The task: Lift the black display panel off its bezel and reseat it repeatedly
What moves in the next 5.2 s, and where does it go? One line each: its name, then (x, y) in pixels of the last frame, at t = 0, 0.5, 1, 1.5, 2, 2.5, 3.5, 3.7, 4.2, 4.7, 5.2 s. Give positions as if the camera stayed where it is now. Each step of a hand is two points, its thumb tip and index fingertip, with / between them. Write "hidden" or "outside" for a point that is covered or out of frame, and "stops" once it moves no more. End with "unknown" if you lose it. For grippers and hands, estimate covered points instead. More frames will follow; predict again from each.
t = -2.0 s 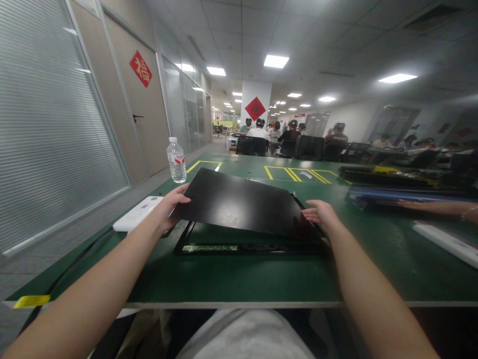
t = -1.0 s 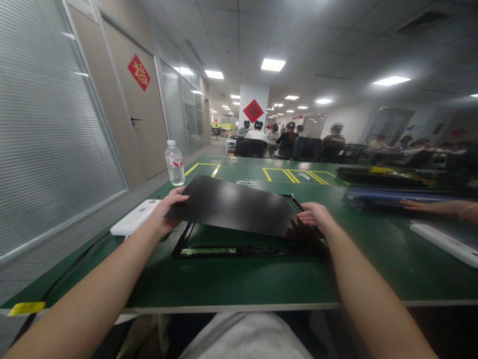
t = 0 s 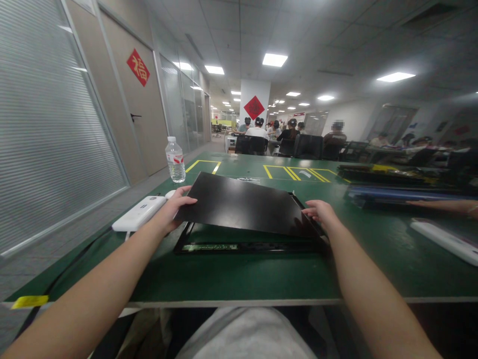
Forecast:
black display panel: (242, 204) (246, 207) (248, 209) (248, 211) (249, 210) (248, 210) (249, 211) (249, 210) (249, 211) (249, 210) (251, 215)
left hand: (198, 202)/(195, 189) (204, 205)/(203, 194) (207, 208)/(207, 198) (207, 212)/(207, 200) (208, 212)/(206, 203) (206, 210)/(206, 202) (206, 211)/(206, 203) (206, 212)/(207, 203) (206, 212)/(206, 204) (208, 201)/(207, 199) (207, 215)/(202, 213)

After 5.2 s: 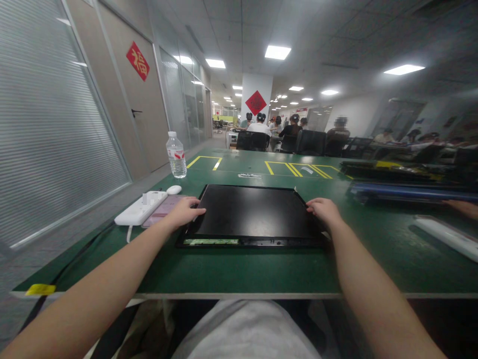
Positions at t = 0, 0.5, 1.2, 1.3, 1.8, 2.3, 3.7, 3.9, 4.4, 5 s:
left hand: (208, 211)/(203, 208) (207, 213)/(203, 210) (205, 213)/(204, 211) (205, 213)/(204, 210) (213, 220)/(212, 204) (209, 236)/(219, 219) (207, 217)/(212, 210) (200, 213)/(209, 209) (193, 216)/(209, 209) (192, 216)/(204, 215)

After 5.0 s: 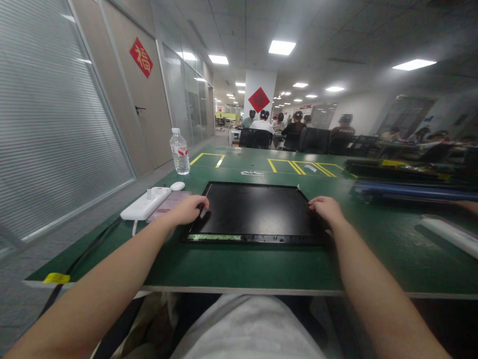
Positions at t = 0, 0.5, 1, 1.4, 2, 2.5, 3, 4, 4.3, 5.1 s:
left hand: (195, 212)/(207, 211) (199, 209)/(210, 207) (211, 232)/(220, 214) (209, 231)/(221, 213) (208, 209)/(214, 207) (196, 210)/(211, 207) (197, 211)/(204, 212) (198, 206)/(204, 197) (199, 207)/(205, 199) (200, 204)/(203, 189)

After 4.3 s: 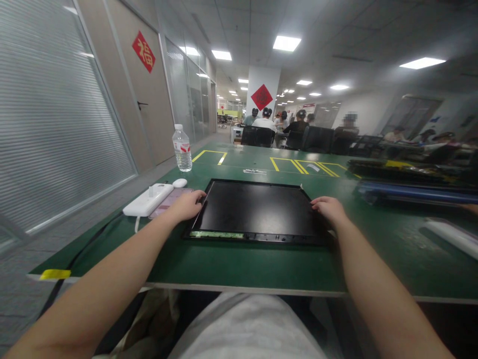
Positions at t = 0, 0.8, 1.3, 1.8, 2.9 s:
left hand: (200, 204)/(207, 196) (202, 202)/(205, 187) (205, 194)/(203, 182) (208, 192)/(203, 183) (209, 191)/(211, 182)

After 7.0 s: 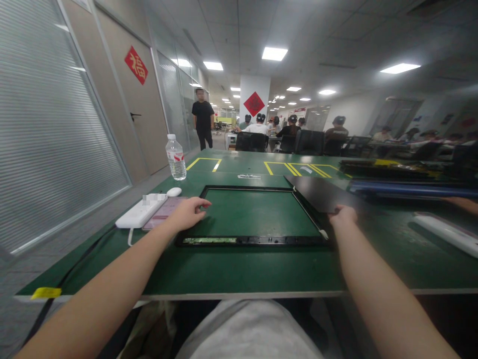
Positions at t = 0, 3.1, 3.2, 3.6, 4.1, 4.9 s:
black display panel: (321, 194) (240, 191) (239, 192) (239, 194) (242, 197) (245, 200)
left hand: (205, 214)/(213, 208) (183, 186)/(184, 181) (183, 186)/(183, 181) (184, 187)/(185, 181) (190, 190)/(193, 184) (199, 195)/(199, 188)
right hand: (335, 202)/(341, 202) (306, 195)/(304, 193) (305, 196)/(302, 194) (307, 196)/(302, 194) (306, 199)/(305, 195) (309, 199)/(306, 197)

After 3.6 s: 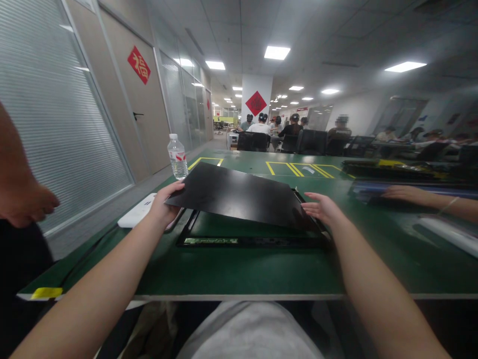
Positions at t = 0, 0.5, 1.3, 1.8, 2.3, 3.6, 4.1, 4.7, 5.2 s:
black display panel: (240, 194) (244, 197) (246, 200) (247, 201) (250, 203) (251, 206) stops
left hand: (186, 187)/(187, 181) (192, 190)/(194, 184) (200, 195)/(200, 189) (201, 196)/(203, 191) (204, 199)/(204, 194) (208, 207)/(209, 200) stops
right hand: (309, 197)/(304, 195) (308, 200)/(307, 196) (311, 200)/(308, 198) (312, 200)/(308, 199) (311, 202)/(309, 200) (308, 206)/(306, 205) stops

